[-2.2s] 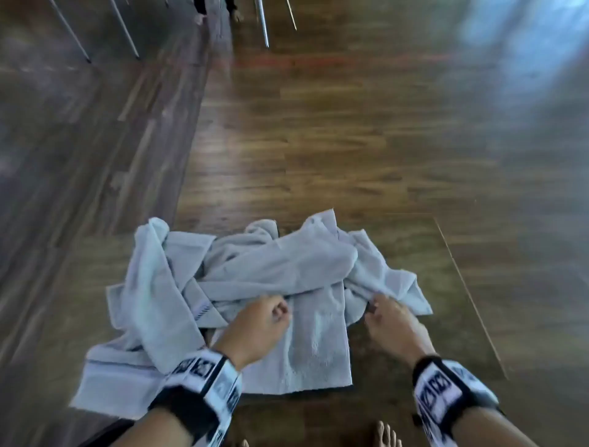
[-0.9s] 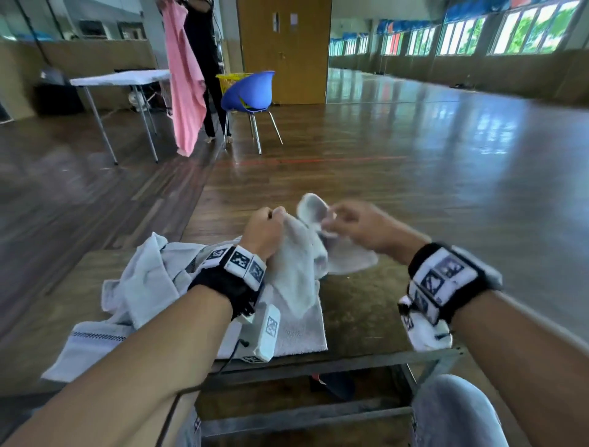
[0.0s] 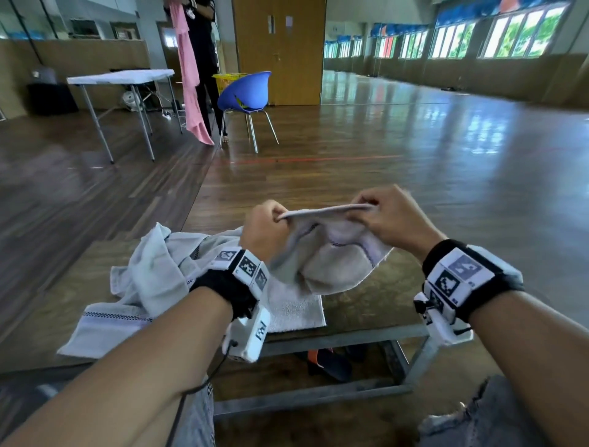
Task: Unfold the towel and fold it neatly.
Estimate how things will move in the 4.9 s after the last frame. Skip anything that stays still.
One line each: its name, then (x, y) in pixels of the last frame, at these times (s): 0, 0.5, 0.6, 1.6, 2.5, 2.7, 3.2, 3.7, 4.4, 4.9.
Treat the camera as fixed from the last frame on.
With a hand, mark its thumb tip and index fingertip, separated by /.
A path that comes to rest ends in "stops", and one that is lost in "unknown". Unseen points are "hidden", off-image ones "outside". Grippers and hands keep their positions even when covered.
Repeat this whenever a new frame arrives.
light grey towel with checkered stripe: (327, 249) (336, 287) (334, 305) (346, 273) (364, 185) (352, 196) (359, 217) (370, 239) (376, 289) (359, 285)
left hand: (289, 218)/(292, 222) (296, 262)/(281, 276) (293, 292)/(281, 295) (334, 235)/(334, 248) (326, 167)/(331, 168) (324, 182)/(330, 185) (313, 215)/(324, 219) (307, 237)/(303, 243) (325, 254)/(310, 261) (325, 225)/(320, 229)
right hand: (347, 213)/(349, 217) (376, 271)/(378, 282) (380, 284)/(396, 294) (359, 241)/(363, 254) (393, 162)/(390, 170) (401, 178)/(390, 179) (403, 218)/(403, 223) (429, 238)/(442, 248) (436, 266)/(442, 276) (404, 238)/(410, 241)

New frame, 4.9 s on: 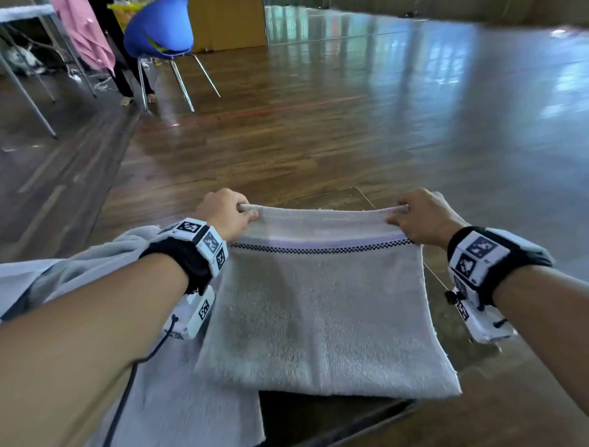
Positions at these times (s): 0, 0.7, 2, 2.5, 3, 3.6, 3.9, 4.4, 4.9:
light grey towel with checkered stripe: (327, 304) (328, 303) (376, 348) (379, 348) (378, 348) (378, 348) (380, 348) (379, 348) (349, 319)
left hand: (258, 214)/(250, 223) (249, 228)/(245, 233) (392, 260)/(378, 263) (393, 252)/(383, 256) (383, 256)/(390, 257) (386, 265)/(387, 257) (391, 263)/(388, 263) (405, 266)/(374, 266) (304, 269)/(297, 278)
right hand: (389, 218)/(401, 223) (394, 233)/(402, 236) (379, 277)/(405, 268) (378, 265)/(403, 264) (386, 259)/(395, 255) (385, 257)/(388, 250) (379, 261)/(384, 251) (390, 249)/(393, 246) (446, 234)/(449, 233)

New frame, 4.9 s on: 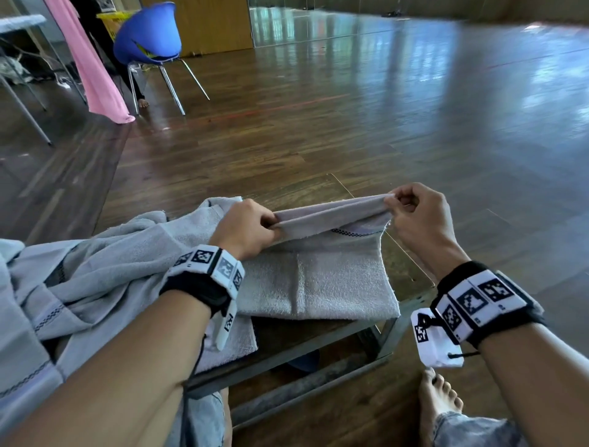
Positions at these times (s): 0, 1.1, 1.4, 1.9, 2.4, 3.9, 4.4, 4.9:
light grey towel with checkered stripe: (318, 265) (302, 266) (302, 266) (302, 262) (308, 295) (339, 238) (329, 278) (329, 276)
left hand: (282, 230)/(277, 237) (219, 215)/(222, 219) (223, 213)/(219, 217) (219, 197)/(217, 216) (246, 275)/(234, 279) (244, 209)/(243, 209) (247, 253)/(230, 273) (260, 230)/(257, 242)
right hand: (387, 198)/(388, 197) (389, 196)/(391, 199) (399, 201)/(401, 202) (393, 210)/(391, 212) (364, 264)/(370, 264) (447, 219)/(438, 214) (423, 263)/(423, 274) (404, 240)/(406, 250)

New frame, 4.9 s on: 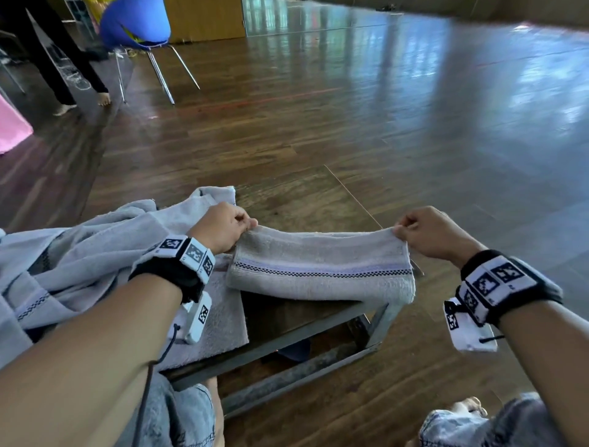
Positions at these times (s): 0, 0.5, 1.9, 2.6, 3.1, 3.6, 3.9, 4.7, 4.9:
light grey towel with checkered stripe: (322, 265) (321, 264) (326, 242) (324, 241) (329, 259) stops
left hand: (253, 218)/(250, 231) (258, 236)/(250, 240) (252, 247)/(235, 257) (258, 240)/(254, 234) (318, 269)/(296, 272) (328, 268)/(321, 233) (330, 271)/(298, 228) (341, 284)/(318, 218) (343, 279)/(324, 232)
right hand: (396, 230)/(397, 240) (384, 234)/(388, 238) (407, 249)/(419, 266) (405, 244)/(409, 245) (356, 262)/(353, 267) (330, 272)/(333, 235) (334, 274)/(354, 231) (336, 244)/(359, 205) (333, 258)/(340, 231)

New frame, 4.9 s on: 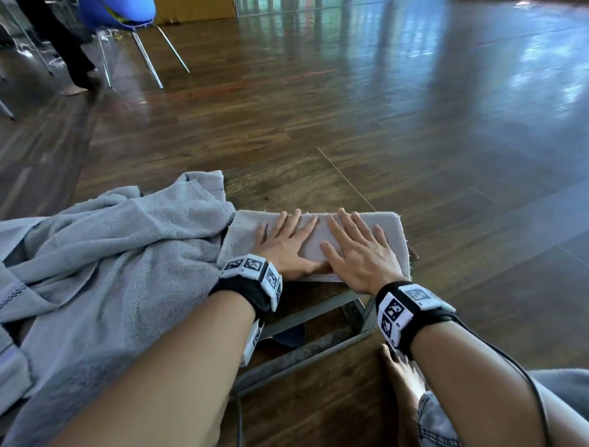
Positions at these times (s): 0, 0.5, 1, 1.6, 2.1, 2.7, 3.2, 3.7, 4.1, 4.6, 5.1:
light grey towel with checkered stripe: (316, 243) (309, 246) (309, 246) (309, 241) (306, 232) (308, 228) (292, 251) (293, 236) (294, 235) stops
left hand: (334, 264)/(315, 216) (296, 266)/(264, 213) (292, 238)/(268, 223) (265, 249)/(252, 249) (244, 263)/(282, 238) (274, 221)/(273, 228) (265, 229)/(249, 247) (267, 201)/(253, 221) (265, 202)/(257, 206) (270, 205)/(261, 212) (269, 211)/(264, 208)
right hand: (324, 243)/(331, 215) (338, 240)/(365, 211) (318, 253)/(326, 232) (322, 245)/(320, 228) (330, 302)/(308, 241) (305, 308)/(306, 265) (326, 236)/(321, 244) (318, 204)/(326, 212) (318, 201)/(323, 200) (323, 201)/(327, 205) (336, 201)/(347, 212)

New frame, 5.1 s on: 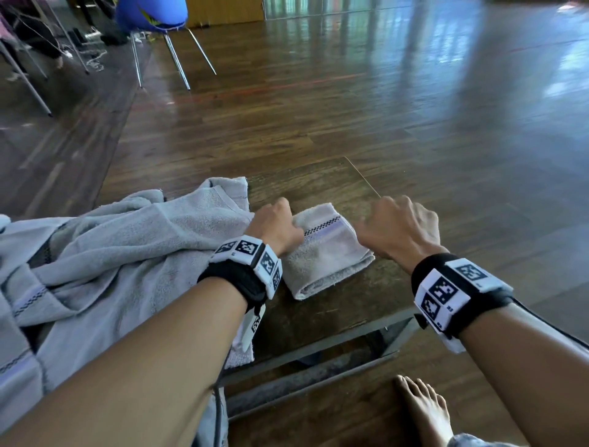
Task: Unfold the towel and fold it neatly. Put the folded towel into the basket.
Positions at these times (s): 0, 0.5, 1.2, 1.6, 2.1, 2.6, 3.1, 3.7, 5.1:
light grey towel with checkered stripe: (324, 251) (324, 245) (329, 248) (324, 248) (306, 232) (117, 224) hidden outside outside
left hand: (295, 225)/(290, 221) (326, 241)/(313, 217) (322, 239)/(301, 212) (312, 231)/(269, 215) (302, 206)/(281, 198) (89, 191)/(97, 192) unknown
right hand: (369, 219)/(380, 231) (330, 251)/(323, 220) (323, 253)/(348, 211) (323, 256)/(351, 212) (329, 209)/(353, 202) (179, 179)/(181, 200) outside outside outside

